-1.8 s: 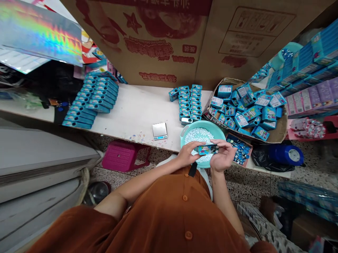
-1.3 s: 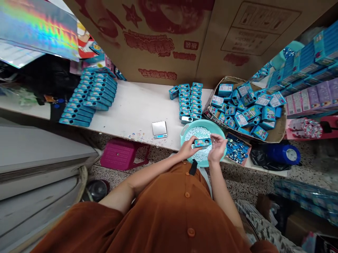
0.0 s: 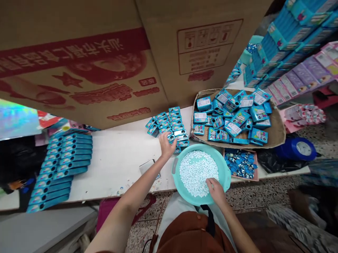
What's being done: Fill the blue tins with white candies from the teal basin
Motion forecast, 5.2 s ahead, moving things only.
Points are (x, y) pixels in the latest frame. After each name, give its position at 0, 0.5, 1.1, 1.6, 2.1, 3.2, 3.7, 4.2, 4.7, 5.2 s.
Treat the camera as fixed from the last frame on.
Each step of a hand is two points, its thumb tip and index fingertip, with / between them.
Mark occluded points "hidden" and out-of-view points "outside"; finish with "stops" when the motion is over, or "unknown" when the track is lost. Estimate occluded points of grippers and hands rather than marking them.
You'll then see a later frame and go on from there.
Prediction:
blue candy tin: (223, 136) (222, 135) (211, 142) (182, 185) (179, 191) (204, 191) (207, 190) (207, 189) (210, 192) (212, 193)
handful of white candies: hidden hidden hidden hidden (194, 180) (221, 185) (224, 185) (226, 183) (228, 188) (230, 192)
left hand: (176, 139)/(171, 133) (227, 137)/(217, 132) (210, 147)/(203, 141) (181, 186)/(176, 180) (180, 197)/(174, 186) (206, 198)/(208, 185) (210, 197)/(211, 184) (211, 198)/(210, 184) (215, 200)/(213, 185) (215, 201)/(214, 185)
right hand: (207, 181)/(205, 183) (209, 168)/(208, 164) (204, 171)/(205, 168) unknown

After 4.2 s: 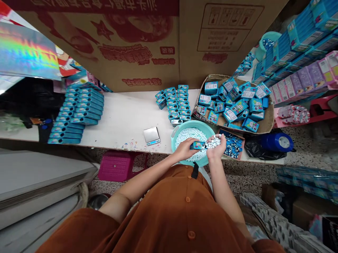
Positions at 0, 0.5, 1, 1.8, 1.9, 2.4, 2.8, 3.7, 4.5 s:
blue candy tin: (198, 145) (200, 147) (202, 147) (198, 148) (197, 144) (199, 146) (200, 145) (180, 155) (186, 153)
left hand: (200, 151)/(202, 142) (203, 152)/(204, 143) (203, 151)/(204, 142) (199, 152)/(201, 142) (199, 151)/(200, 142) (201, 152)/(201, 142) (201, 151)/(200, 142) (183, 157)/(178, 153) (188, 157)/(184, 151)
right hand: (222, 133)/(216, 138) (224, 135)/(219, 137) (223, 136)/(218, 139) (217, 135)/(212, 137) (216, 136)/(211, 137) (219, 135)/(213, 139) (222, 133)/(216, 136) (182, 141)/(180, 137) (192, 146)/(192, 151)

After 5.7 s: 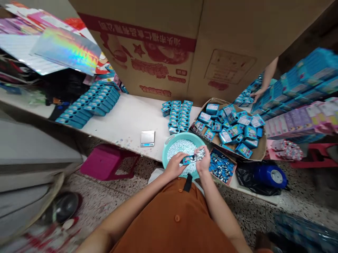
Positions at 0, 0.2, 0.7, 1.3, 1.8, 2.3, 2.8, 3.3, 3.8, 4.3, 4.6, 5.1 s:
blue candy tin: (188, 160) (189, 157) (189, 155) (189, 154) (186, 152) (186, 152) (186, 152) (186, 153) (154, 121) (164, 112) (166, 111) (165, 107)
left hand: (188, 164)/(191, 156) (189, 161)/(192, 154) (191, 159)/(191, 151) (191, 158)/(191, 149) (188, 157)/(186, 149) (186, 157)/(186, 150) (186, 157)/(187, 150) (187, 158)/(186, 150) (156, 124)/(153, 120) (163, 115)/(161, 109) (166, 115)/(166, 102) (167, 113)/(171, 98)
right hand: (206, 145)/(202, 150) (204, 143)/(202, 145) (207, 139)/(203, 143) (204, 139)/(200, 146) (207, 142)/(205, 148) (205, 149)/(201, 150) (199, 148)/(196, 147) (189, 151)/(189, 147) (198, 149)/(195, 150) (190, 153)/(188, 155) (188, 152)/(187, 154) (183, 152)/(182, 154)

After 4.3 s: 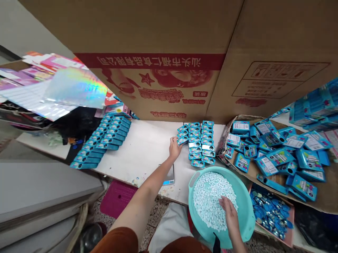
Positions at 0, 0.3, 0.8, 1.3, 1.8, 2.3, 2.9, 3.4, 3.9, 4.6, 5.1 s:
blue candy tin: (233, 140) (233, 140) (233, 140) (233, 138) (243, 145) (191, 191) (192, 195) (197, 193) (203, 190) (214, 198) (212, 200)
handful of white candies: hidden hidden hidden hidden hidden hidden hidden hidden (229, 210) (253, 225) (258, 229)
left hand: (182, 144)/(178, 137) (185, 142)/(183, 127) (186, 142)/(190, 124) (238, 149)/(242, 138) (243, 152)/(244, 140) (192, 188)/(191, 188) (194, 194)/(195, 188) unknown
right hand: (226, 200)/(222, 197) (223, 197)/(219, 195) (216, 199)/(214, 197) (227, 198)/(223, 197) (228, 190)/(225, 186) (214, 184)/(215, 175) (194, 201)/(193, 196) unknown

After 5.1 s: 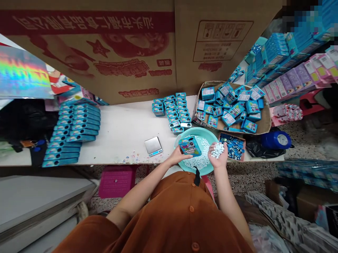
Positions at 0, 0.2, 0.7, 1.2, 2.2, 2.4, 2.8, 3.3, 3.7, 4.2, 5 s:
blue candy tin: (190, 147) (195, 148) (199, 152) (201, 152) (203, 150) (203, 150) (204, 151) (204, 150) (204, 149) (206, 153) (210, 155)
left hand: (193, 156)/(191, 144) (194, 156)/(192, 146) (193, 157)/(200, 148) (195, 156)/(201, 147) (199, 156)/(204, 146) (199, 156)/(203, 146) (199, 154)/(205, 145) (202, 157)/(204, 146) (201, 155)/(205, 145) (198, 156)/(207, 148) (199, 160)/(207, 150)

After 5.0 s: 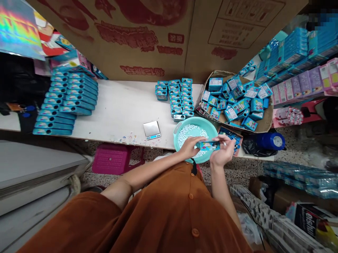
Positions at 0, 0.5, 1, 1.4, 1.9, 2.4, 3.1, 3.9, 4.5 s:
blue candy tin: (209, 145) (202, 145) (179, 142) (177, 141) (179, 144) (187, 149) (189, 147) (195, 145) (175, 132)
handful of white candies: hidden hidden hidden hidden (194, 145) (204, 147) (206, 146) (214, 150) (212, 155)
left hand: (197, 150)/(207, 141) (197, 149)/(202, 141) (182, 147)/(179, 140) (181, 146)/(177, 139) (179, 149)/(178, 141) (181, 152)/(186, 145) (186, 152)/(189, 143) (193, 150)/(194, 142) (175, 130)/(174, 128)
right hand: (234, 141)/(219, 137) (214, 144)/(208, 137) (198, 143)/(198, 143) (182, 144)/(183, 144) (199, 139)/(196, 141) (215, 140)/(209, 141) (219, 138)/(210, 142) (222, 144)/(219, 149) (217, 148)/(216, 151)

